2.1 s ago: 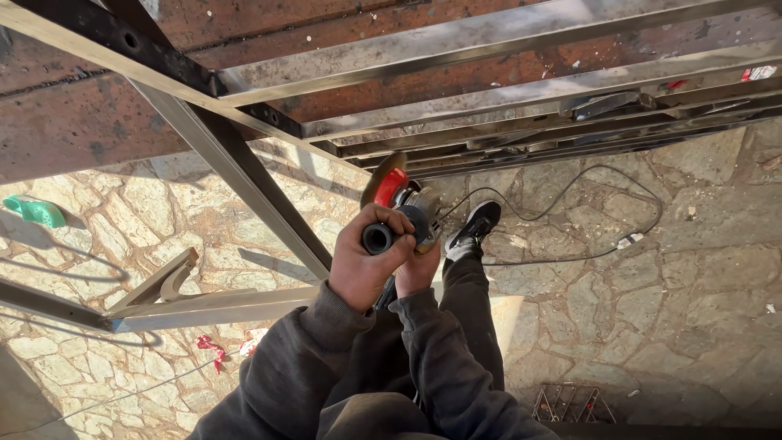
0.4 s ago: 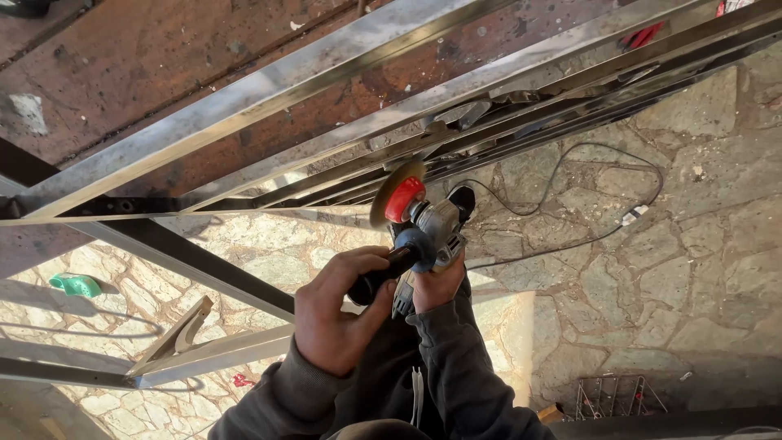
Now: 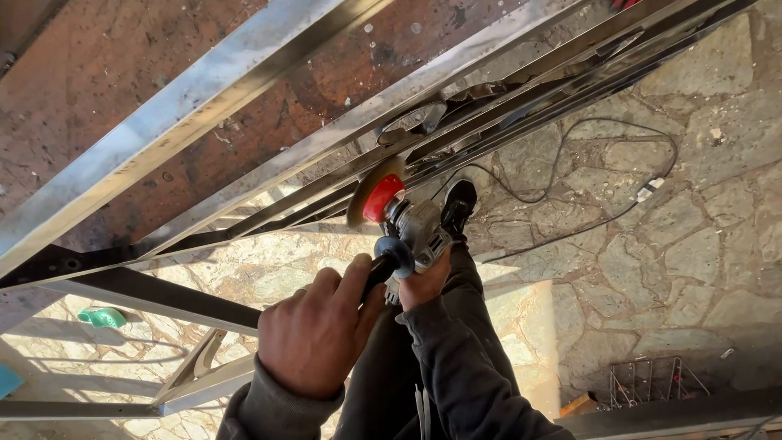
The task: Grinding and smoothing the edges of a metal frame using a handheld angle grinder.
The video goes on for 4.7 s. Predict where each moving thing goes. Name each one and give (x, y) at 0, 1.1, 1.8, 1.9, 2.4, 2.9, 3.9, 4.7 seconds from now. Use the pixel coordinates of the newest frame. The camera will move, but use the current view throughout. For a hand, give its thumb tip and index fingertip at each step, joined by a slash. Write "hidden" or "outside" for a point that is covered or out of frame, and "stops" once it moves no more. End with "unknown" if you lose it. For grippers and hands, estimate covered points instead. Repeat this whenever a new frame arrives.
angle grinder with red wire cup brush: (407, 232) (403, 238) (400, 235) (384, 241) (407, 238) (413, 242) (423, 231) (430, 224)
left hand: (381, 293)/(361, 258) (386, 316)/(362, 296) (376, 306)/(355, 295) (374, 311)/(352, 299) (385, 301)/(366, 293) (401, 314)/(378, 304) (403, 298)/(385, 291) (405, 302)/(385, 292)
right hand: (390, 254)/(424, 226) (393, 263)/(397, 247) (406, 252)/(395, 242) (411, 250)/(396, 242) (447, 241)/(423, 247) (453, 248)/(427, 257) (414, 259)/(436, 239) (430, 248)/(452, 231)

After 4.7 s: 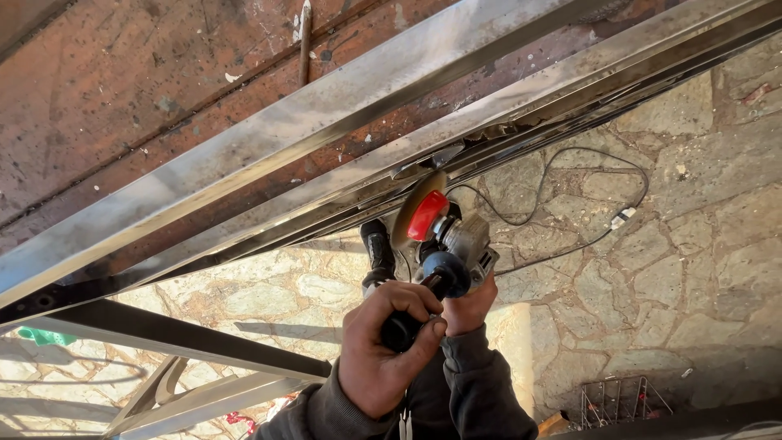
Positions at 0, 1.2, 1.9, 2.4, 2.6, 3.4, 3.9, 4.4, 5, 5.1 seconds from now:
angle grinder with red wire cup brush: (450, 246) (408, 269) (414, 264) (401, 261) (365, 269) (382, 275) (397, 275) (414, 271) (419, 267) (398, 274)
left hand: (440, 328)/(420, 319) (396, 353)/(385, 336) (404, 337)/(393, 328) (400, 332)/(386, 325) (377, 353)/(360, 349) (381, 337)/(370, 331) (397, 338)/(388, 333) (412, 334)/(401, 328) (419, 323)/(406, 318) (401, 326)/(390, 323)
right hand: (443, 267)/(462, 249) (422, 280)/(428, 262) (455, 268)/(420, 266) (401, 282)/(378, 272) (397, 285)/(375, 274) (408, 287)/(393, 274) (430, 281)/(405, 284) (446, 277)/(416, 278) (426, 285)/(420, 270) (394, 297)/(406, 278)

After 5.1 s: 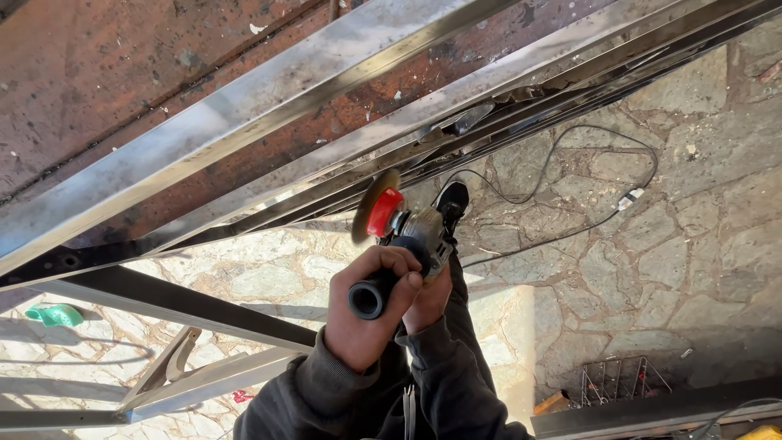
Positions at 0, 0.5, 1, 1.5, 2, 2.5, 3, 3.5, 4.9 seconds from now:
angle grinder with red wire cup brush: (408, 236) (390, 245) (407, 235) (415, 233) (404, 236) (402, 233) (402, 233) (386, 237) (407, 246)
left hand: (416, 281)/(404, 279) (394, 323)/(379, 320) (405, 300)/(393, 291) (411, 291)/(400, 284) (403, 290)/(393, 285) (399, 288)/(389, 283) (400, 288)/(390, 282) (381, 291)/(371, 288) (350, 337)/(336, 304)
right hand: (401, 264)/(413, 245) (454, 255)/(436, 248) (430, 271)/(419, 244) (441, 250)/(425, 251) (425, 259)/(415, 239) (423, 258)/(415, 238) (407, 262)/(415, 235) (390, 270)/(402, 244) (406, 263)/(446, 235)

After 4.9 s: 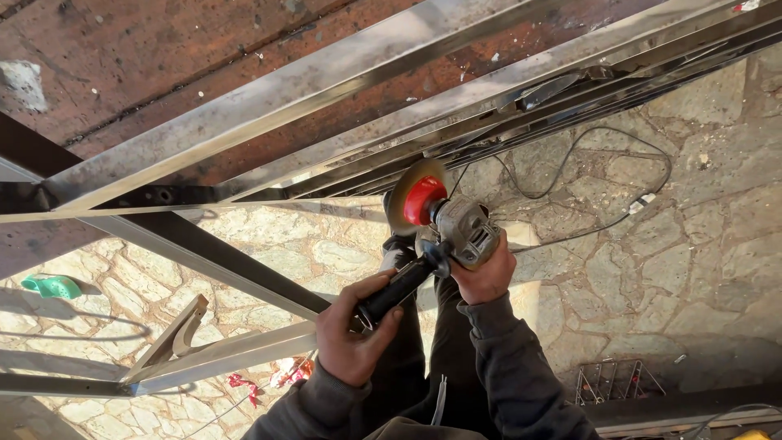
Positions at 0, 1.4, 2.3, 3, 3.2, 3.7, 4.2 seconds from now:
angle grinder with red wire cup brush: (448, 231) (441, 228) (431, 231) (378, 242) (380, 242) (390, 238) (342, 256)
left hand: (397, 312)/(384, 279) (387, 281)/(387, 273) (382, 306)/(381, 299) (323, 312)/(325, 305) (327, 313)/(331, 305) (324, 330)/(327, 322) (299, 335)/(299, 330)
right hand: (439, 251)/(477, 228) (432, 247)/(468, 222) (420, 250)/(454, 221) (379, 265)/(411, 234) (383, 264)/(412, 236) (390, 257)/(426, 223) (346, 275)/(374, 240)

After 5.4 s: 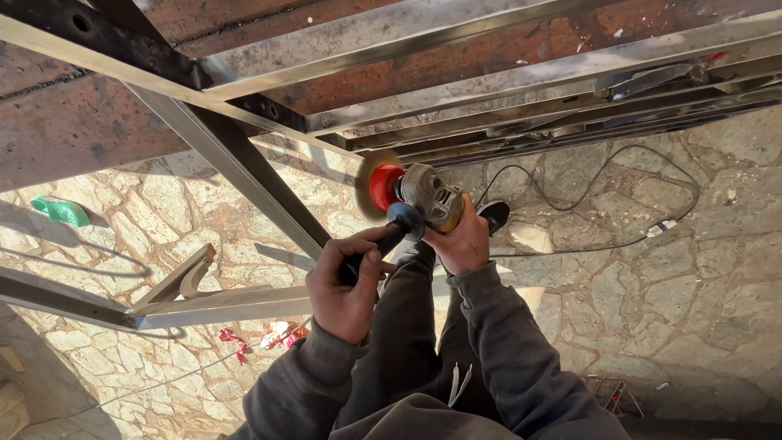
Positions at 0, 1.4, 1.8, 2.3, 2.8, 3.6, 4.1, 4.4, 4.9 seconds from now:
angle grinder with red wire cup brush: (418, 202) (415, 207) (418, 219) (464, 203) (428, 206) (452, 195) (436, 208) (471, 198) (589, 222)
left hand: (373, 253)/(372, 247) (373, 252)/(370, 245) (379, 281)/(376, 271) (408, 253)/(407, 242) (387, 263)/(384, 251) (420, 250)/(413, 245) (405, 262)/(398, 256) (437, 251)/(434, 242) (566, 266)/(557, 235)
right hand: (411, 226)/(443, 202) (409, 235)/(433, 217) (411, 246)/(438, 222) (447, 226)/(479, 207) (422, 234)/(448, 209) (446, 223)/(471, 198) (435, 231)/(457, 207) (463, 225)/(488, 206) (556, 243)/(588, 227)

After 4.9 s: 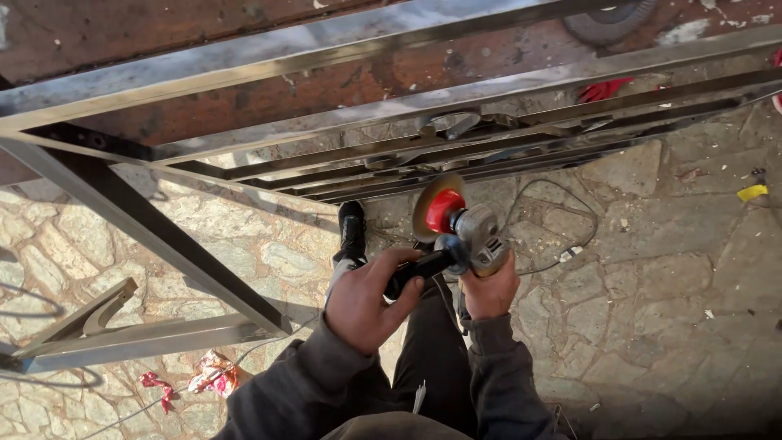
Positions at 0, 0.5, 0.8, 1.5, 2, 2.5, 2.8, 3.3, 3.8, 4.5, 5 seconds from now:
angle grinder with red wire cup brush: (466, 237) (443, 225) (444, 226) (439, 229) (446, 225) (453, 222) (444, 222) (458, 218) (441, 218) (460, 219) (442, 221)
left hand: (419, 282)/(412, 252) (403, 273)/(392, 247) (418, 282)/(411, 247) (419, 291)/(422, 258) (427, 291)/(433, 258) (435, 284)/(443, 248) (431, 286)/(439, 249) (443, 284)/(452, 250) (437, 285)/(441, 251) (442, 285)/(439, 251) (443, 297)/(441, 262)
right hand: (453, 257)/(485, 240) (420, 243)/(452, 225) (418, 243)/(446, 225) (412, 251)/(433, 230) (420, 245)/(437, 226) (423, 243)/(444, 224) (411, 245)/(435, 227) (427, 238)/(448, 220) (410, 244)/(429, 223) (432, 241)/(455, 225) (427, 238)/(435, 221)

